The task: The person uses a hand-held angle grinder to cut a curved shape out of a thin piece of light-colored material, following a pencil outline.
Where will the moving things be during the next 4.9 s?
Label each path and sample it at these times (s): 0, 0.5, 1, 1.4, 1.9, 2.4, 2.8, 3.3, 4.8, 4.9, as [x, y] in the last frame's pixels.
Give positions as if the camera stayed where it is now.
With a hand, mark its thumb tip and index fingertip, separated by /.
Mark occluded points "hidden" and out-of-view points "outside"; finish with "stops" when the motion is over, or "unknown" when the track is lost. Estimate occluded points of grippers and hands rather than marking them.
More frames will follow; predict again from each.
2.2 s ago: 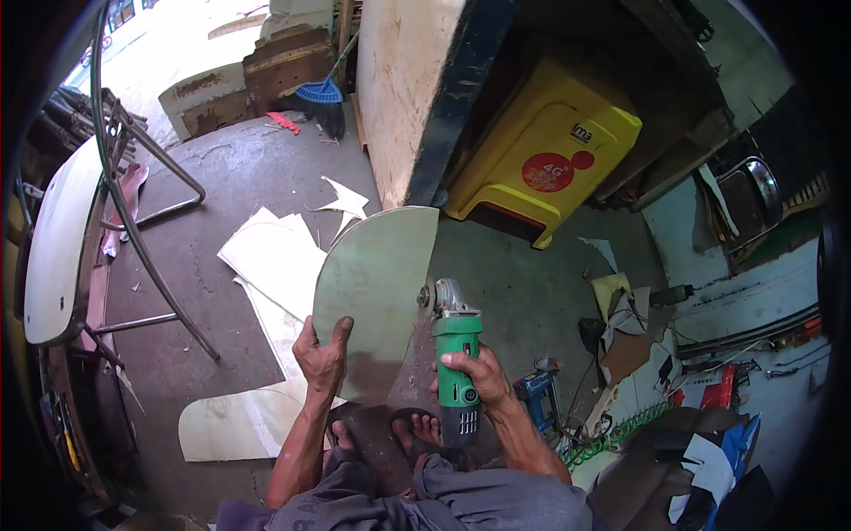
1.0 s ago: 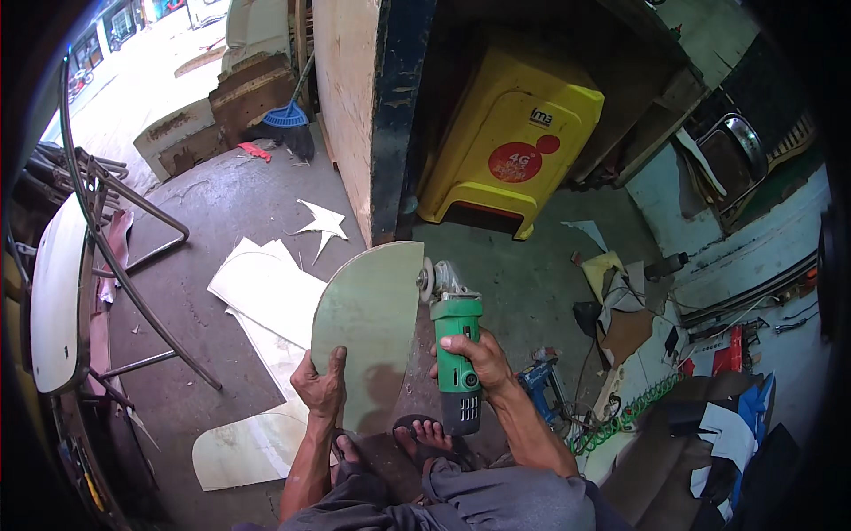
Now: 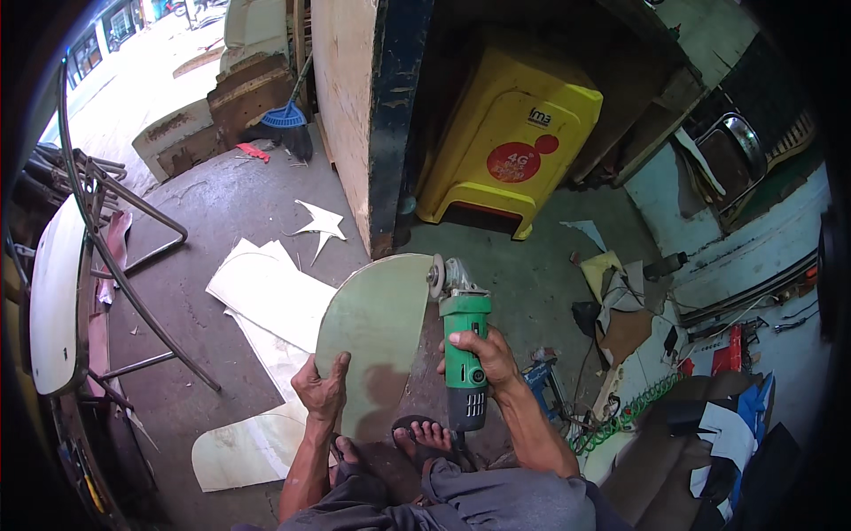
green angle grinder: [465, 341] [465, 340] [454, 355] [443, 376] [448, 392] [439, 393] [439, 387] stops
half-oval plywood piece: [374, 339] [373, 341] [368, 338] [345, 324] [299, 357] stops
left hand: [342, 352]/[335, 350] [342, 353]/[335, 353] [338, 352]/[331, 351] [318, 328]/[302, 337] [307, 345]/[288, 338] [311, 351]/[293, 343] [311, 353]/[294, 343] [314, 353]/[296, 344] stops
right hand: [457, 337]/[447, 333] [458, 336]/[448, 335] [448, 349]/[436, 353] [434, 371]/[428, 373] [436, 390]/[438, 389] [425, 390]/[429, 391] [426, 387]/[429, 387] [425, 380]/[429, 376] [427, 381]/[433, 381] [428, 382]/[432, 383]

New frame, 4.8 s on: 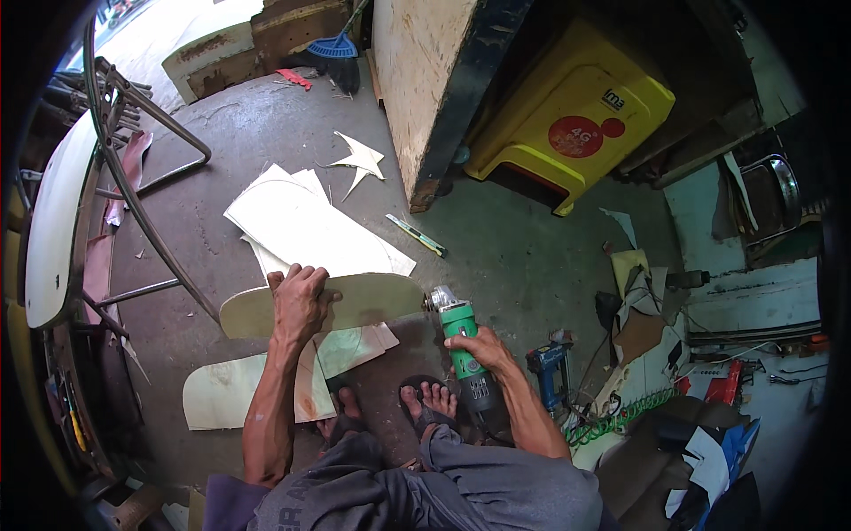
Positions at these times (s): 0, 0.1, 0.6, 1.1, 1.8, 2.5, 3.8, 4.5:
green angle grinder: [461, 345] [462, 345] [462, 338] [464, 347] [461, 360] [463, 355] [470, 361] [466, 367]
half-oval plywood piece: [326, 304] [327, 304] [327, 304] [328, 304] [311, 281] [215, 409] stops
rectangular plywood sheet with pencil outline: [311, 232] [311, 232] [311, 232] [311, 232] [311, 232] [311, 232] [308, 171] [348, 265]
left hand: [339, 298]/[323, 286] [340, 297]/[324, 287] [342, 298]/[325, 287] [343, 298]/[327, 287] [301, 265]/[285, 262] [240, 340]/[227, 336] [301, 162]/[291, 150] [306, 244]/[303, 233]
right hand: [449, 343]/[453, 344] [449, 343]/[453, 345] [448, 338]/[454, 335] [450, 345]/[453, 344] [451, 359]/[452, 359] [453, 355]/[450, 357] [464, 358]/[461, 357] [457, 365]/[454, 362]

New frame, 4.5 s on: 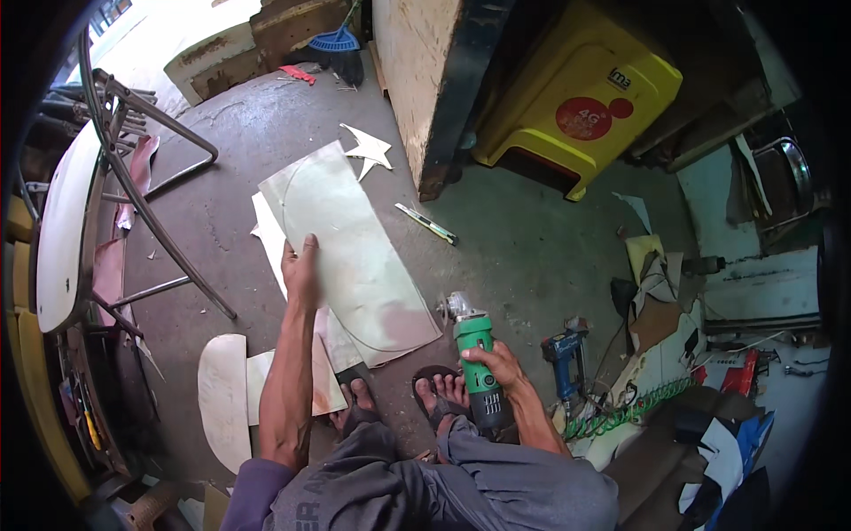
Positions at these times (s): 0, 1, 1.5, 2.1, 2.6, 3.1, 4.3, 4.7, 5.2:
green angle grinder: [476, 356] [430, 309] [451, 357] [455, 383] [456, 383] [452, 383] [451, 381] stops
rectangular plywood sheet with pencil outline: [348, 255] [336, 262] [307, 288] stops
left hand: [311, 237]/[307, 227] [300, 224]/[287, 239] [253, 268]/[248, 282] [256, 267]/[254, 282] [257, 268]/[257, 282] [257, 270]/[258, 282] [255, 264]/[259, 280] stops
right hand: [466, 354]/[464, 352] [421, 305]/[420, 314] [442, 366]/[441, 351] [447, 395]/[447, 378] [449, 394]/[448, 378] [445, 394]/[445, 377] [442, 391]/[442, 374] stops

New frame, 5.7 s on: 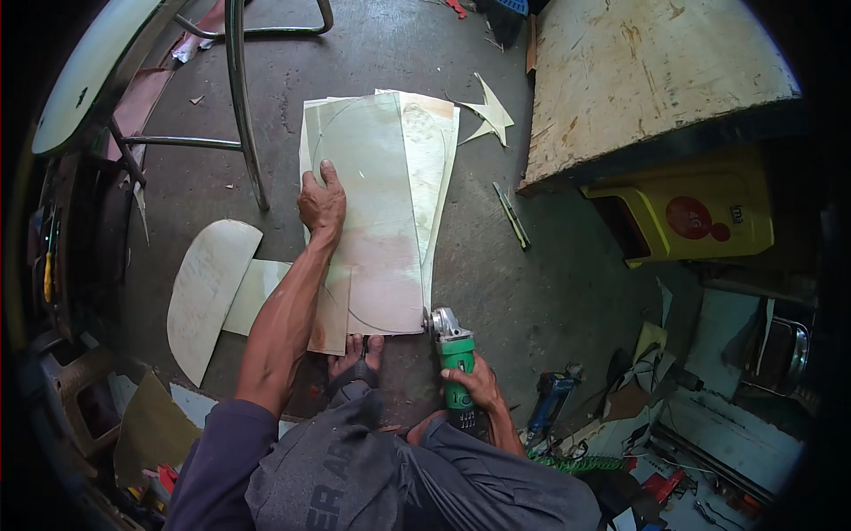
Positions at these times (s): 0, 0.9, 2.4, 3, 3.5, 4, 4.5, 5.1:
rectangular plywood sheet with pencil outline: [367, 215] [371, 214] [378, 214] [381, 215] [382, 215] [385, 215] stops
left hand: [327, 160]/[320, 180] [331, 160]/[323, 180] [339, 157]/[333, 180] [345, 156]/[338, 181] [345, 156]/[338, 180] [349, 155]/[342, 180] stops
right hand: [446, 373]/[448, 355] [444, 369]/[448, 352] [444, 362]/[446, 348] [445, 361]/[447, 347] [444, 361]/[447, 346] [445, 358]/[448, 344] stops

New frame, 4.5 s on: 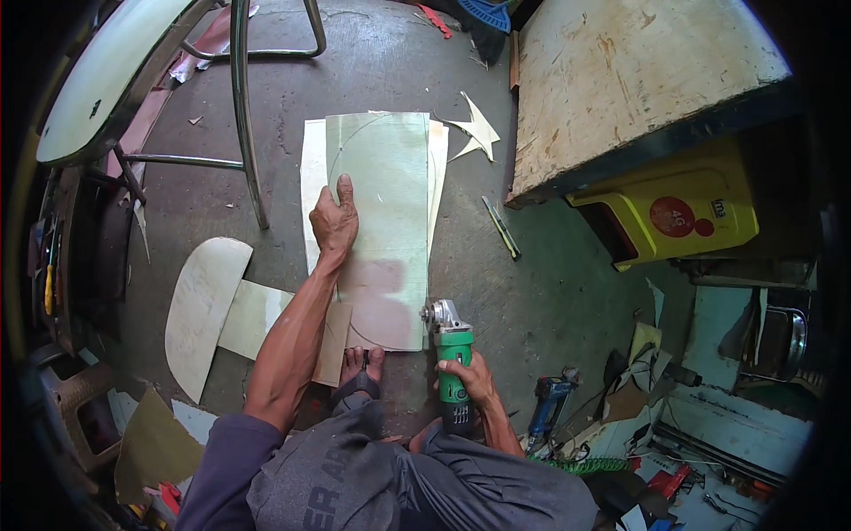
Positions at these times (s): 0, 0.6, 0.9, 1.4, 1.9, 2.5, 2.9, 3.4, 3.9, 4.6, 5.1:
green angle grinder: [453, 360] [454, 359] [454, 358] [455, 357] [457, 356] [458, 354] [459, 352] [463, 349] [463, 347] [464, 341] [467, 336]
rectangular plywood sheet with pencil outline: [380, 232] [385, 231] [387, 233] [387, 233] [392, 234] [396, 234] [401, 234] [406, 235] stops
left hand: [346, 175]/[339, 199] [350, 175]/[342, 200] [353, 174]/[344, 201] [355, 175]/[346, 202] [361, 175]/[349, 200] [367, 177]/[355, 200] [372, 178]/[358, 201] [378, 179]/[363, 201] stops
right hand: [443, 365]/[445, 352] [443, 362]/[445, 351] [443, 362]/[445, 350] [444, 357]/[445, 350] [446, 356]/[447, 347] [446, 356]/[448, 347] [448, 354]/[450, 343] [451, 351]/[452, 340] [452, 347]/[453, 336] [455, 340]/[455, 329] [457, 336]/[458, 325]

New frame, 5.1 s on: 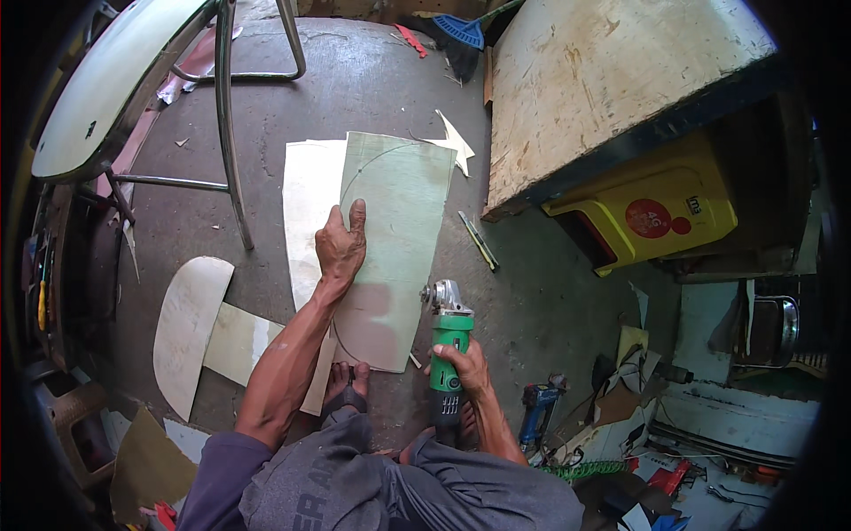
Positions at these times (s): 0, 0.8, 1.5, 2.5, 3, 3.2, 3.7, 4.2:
green angle grinder: [449, 348] [461, 332] [475, 319] [490, 319] [499, 322] [504, 324] [508, 327] [514, 328]
rectangular plywood sheet with pencil outline: [388, 252] [400, 253] [410, 254] [421, 258] [430, 262] [435, 264] [437, 266] [442, 270]
left hand: [361, 201]/[349, 220] [376, 206]/[359, 222] [387, 212]/[367, 226] [401, 221]/[378, 231] [414, 228]/[386, 234] [419, 230]/[389, 237] [422, 234]/[392, 242] [428, 238]/[397, 243]
right hand: [439, 348]/[440, 338] [452, 330]/[451, 322] [468, 314]/[464, 309] [484, 315]/[477, 305] [494, 319]/[485, 311] [498, 321]/[489, 312] [502, 323]/[495, 315] [510, 324]/[500, 314]

